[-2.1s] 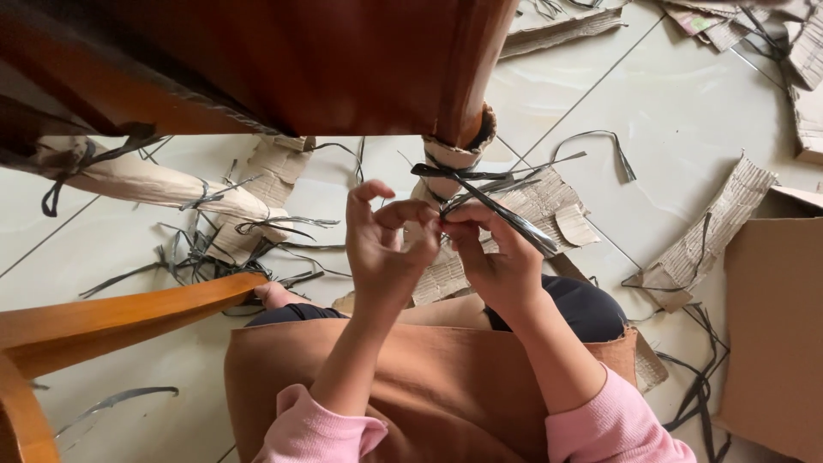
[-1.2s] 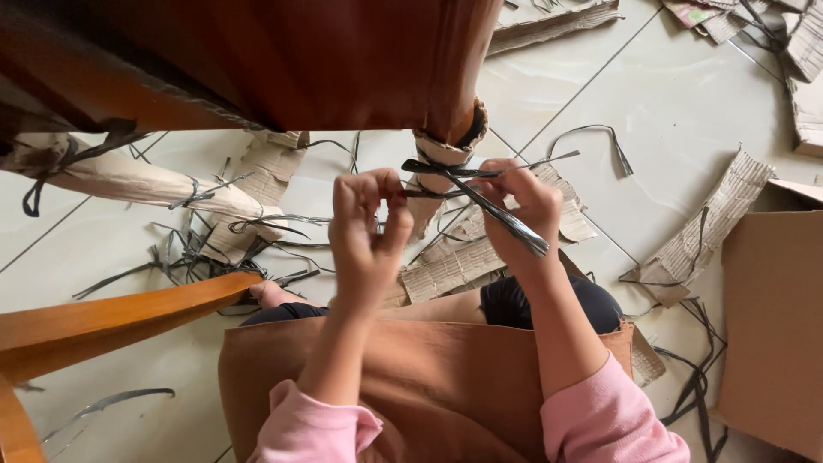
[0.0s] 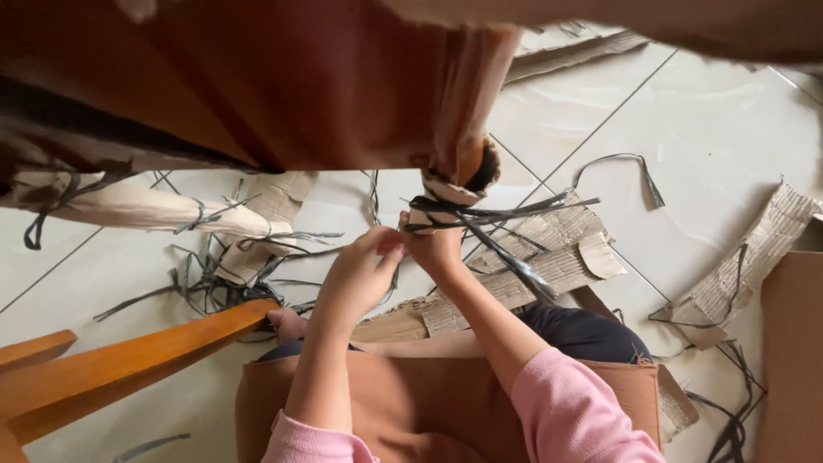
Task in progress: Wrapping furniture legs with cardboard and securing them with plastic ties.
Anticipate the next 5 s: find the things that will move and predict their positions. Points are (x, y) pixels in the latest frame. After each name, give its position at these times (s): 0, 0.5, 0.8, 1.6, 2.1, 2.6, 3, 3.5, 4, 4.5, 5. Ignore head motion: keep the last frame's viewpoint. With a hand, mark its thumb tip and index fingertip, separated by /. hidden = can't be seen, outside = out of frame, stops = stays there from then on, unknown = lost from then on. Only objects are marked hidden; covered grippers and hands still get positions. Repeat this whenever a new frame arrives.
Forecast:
thin black plastic tie: (397, 255) (395, 249) (462, 261) (463, 268) (464, 265) (450, 250) (405, 246) (401, 236) (432, 226) (444, 241) (429, 242)
left hand: (402, 252)/(406, 243) (407, 274)/(407, 260) (439, 300)/(427, 279) (431, 292)/(425, 278) (434, 293)/(432, 281) (417, 282)/(413, 269) (400, 231)/(399, 222) (394, 205)/(403, 199) (423, 229)/(416, 229) (438, 243)/(447, 241) (428, 233)/(431, 233)
right hand: (399, 218)/(410, 224) (411, 239)/(435, 225) (498, 255)/(493, 243) (483, 235)/(479, 239) (492, 263)/(485, 247) (477, 253)/(472, 253) (478, 198)/(477, 200) (450, 208)/(452, 215) (455, 235)/(452, 231) (440, 266)/(434, 267) (434, 245)/(433, 241)

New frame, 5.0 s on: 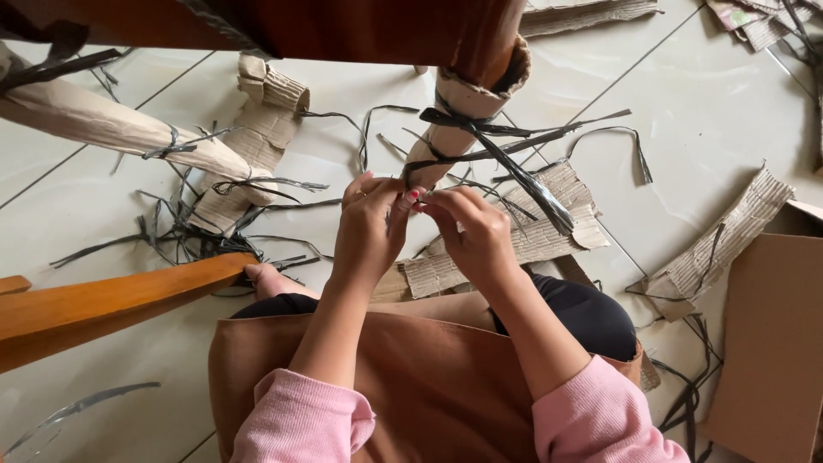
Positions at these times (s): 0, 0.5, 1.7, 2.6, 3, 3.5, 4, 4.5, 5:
thin black plastic tie: (419, 201) (401, 191) (403, 201) (435, 196) (427, 198) (424, 191) stops
left hand: (418, 191)/(420, 193) (385, 169)/(391, 176) (344, 188)/(338, 189) (425, 191)/(426, 187) (431, 189)/(428, 186) (425, 194)/(420, 185) (419, 189)/(418, 196) (418, 201)/(420, 202) (412, 197)/(419, 191)
right hand: (424, 203)/(423, 199) (423, 203)/(415, 204) (440, 196)/(436, 198) (466, 206)/(466, 202) (435, 227)/(428, 230) (430, 189)/(429, 189) (426, 203)/(427, 191) (425, 193)/(430, 180) (422, 197)/(431, 183)

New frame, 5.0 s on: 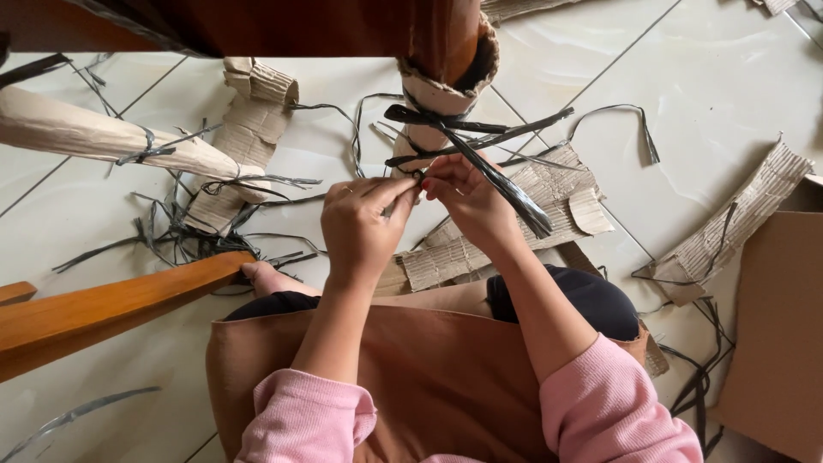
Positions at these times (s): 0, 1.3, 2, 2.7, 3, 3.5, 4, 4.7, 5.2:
thin black plastic tie: hidden hidden (389, 212) (417, 229) (430, 214) (397, 192) (386, 189) (388, 191) (409, 184)
left hand: (410, 186)/(416, 180) (423, 311)/(418, 306) (383, 243)/(389, 206) (388, 246)/(387, 234) (383, 219)/(377, 196) (399, 189)/(392, 172) (385, 175)/(390, 174) (391, 179)/(385, 166) (381, 175)/(383, 169)
right hand: (421, 185)/(430, 171) (420, 249)/(417, 235) (388, 213)/(385, 206) (454, 228)/(456, 233) (513, 238)/(516, 242) (392, 197)/(406, 193) (383, 188)/(385, 190) (381, 185)/(394, 183) (447, 150)/(440, 133)

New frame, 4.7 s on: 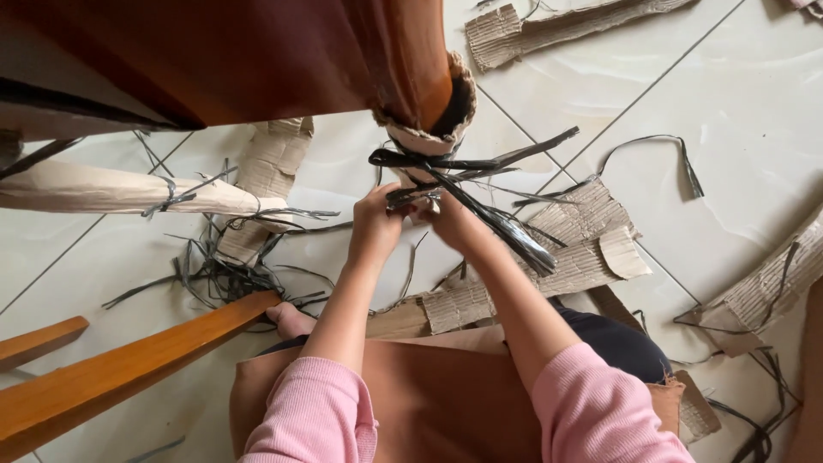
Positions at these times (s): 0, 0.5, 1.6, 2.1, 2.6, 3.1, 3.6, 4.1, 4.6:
thin black plastic tie: (414, 216) (434, 210) (419, 215) (417, 218) (418, 223) (431, 216) (433, 218) (437, 219) (430, 207)
left hand: (417, 205)/(410, 193) (406, 201)/(408, 195) (408, 196)/(388, 190) (387, 186)/(391, 186) (420, 211)/(427, 215) (428, 204)/(433, 207) (430, 203)/(440, 205) (451, 228)/(456, 224) (426, 212)/(420, 210)
right hand: (407, 210)/(421, 208) (473, 174)/(466, 157) (398, 204)/(418, 212) (403, 204)/(407, 207) (410, 207)/(411, 209) (445, 189)/(448, 199) (434, 195)/(432, 190) (437, 198)/(434, 199) (429, 218)/(434, 204)

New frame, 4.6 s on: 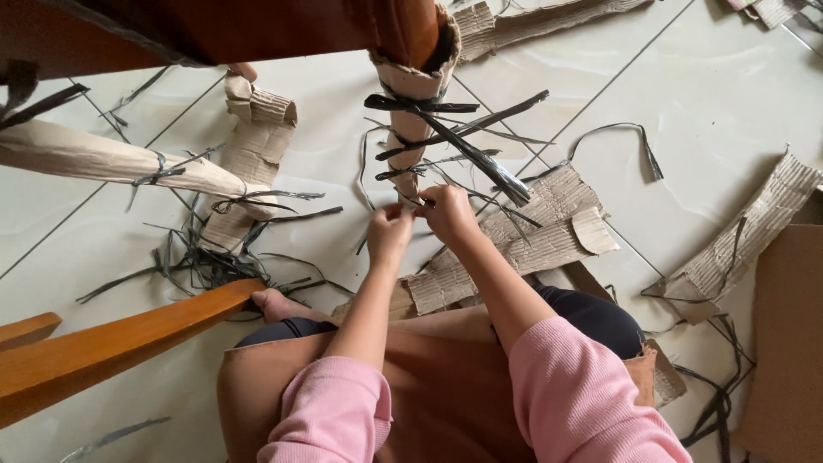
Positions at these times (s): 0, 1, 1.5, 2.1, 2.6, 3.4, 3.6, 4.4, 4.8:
left hand: (409, 208)/(403, 207) (402, 199)/(388, 194) (419, 210)/(414, 209) (432, 207)/(418, 200) (422, 207)/(412, 201) (423, 222)/(418, 215) (418, 221)/(414, 216) (405, 211)/(409, 219) (401, 219)/(404, 222)
right hand: (411, 213)/(417, 200) (408, 217)/(417, 204) (420, 225)/(425, 223) (444, 234)/(436, 225) (430, 227)/(429, 225) (420, 207)/(424, 214) (421, 204)/(429, 213) (431, 202)/(434, 204) (429, 203)/(433, 200)

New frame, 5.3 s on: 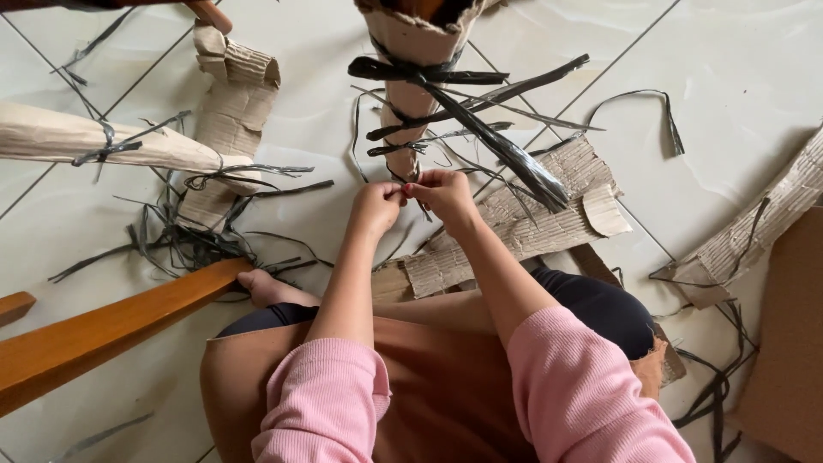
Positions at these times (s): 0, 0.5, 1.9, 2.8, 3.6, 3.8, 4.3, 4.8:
thin black plastic tie: (405, 189) (413, 195) (419, 192) (421, 197) (421, 193) (420, 192) (423, 194) (418, 185)
left hand: (403, 196)/(403, 192) (410, 187)/(407, 189) (414, 194)/(413, 190) (414, 197)/(414, 192) (418, 186)/(415, 189) (418, 184)/(416, 187) (417, 184)/(412, 180) (417, 193)/(401, 187)
right hand: (404, 190)/(414, 186) (428, 214)/(425, 206) (423, 196)/(426, 193) (431, 191)/(431, 191) (423, 203)/(426, 192) (418, 208)/(422, 196) (425, 207)/(431, 203) (420, 188)/(427, 182)

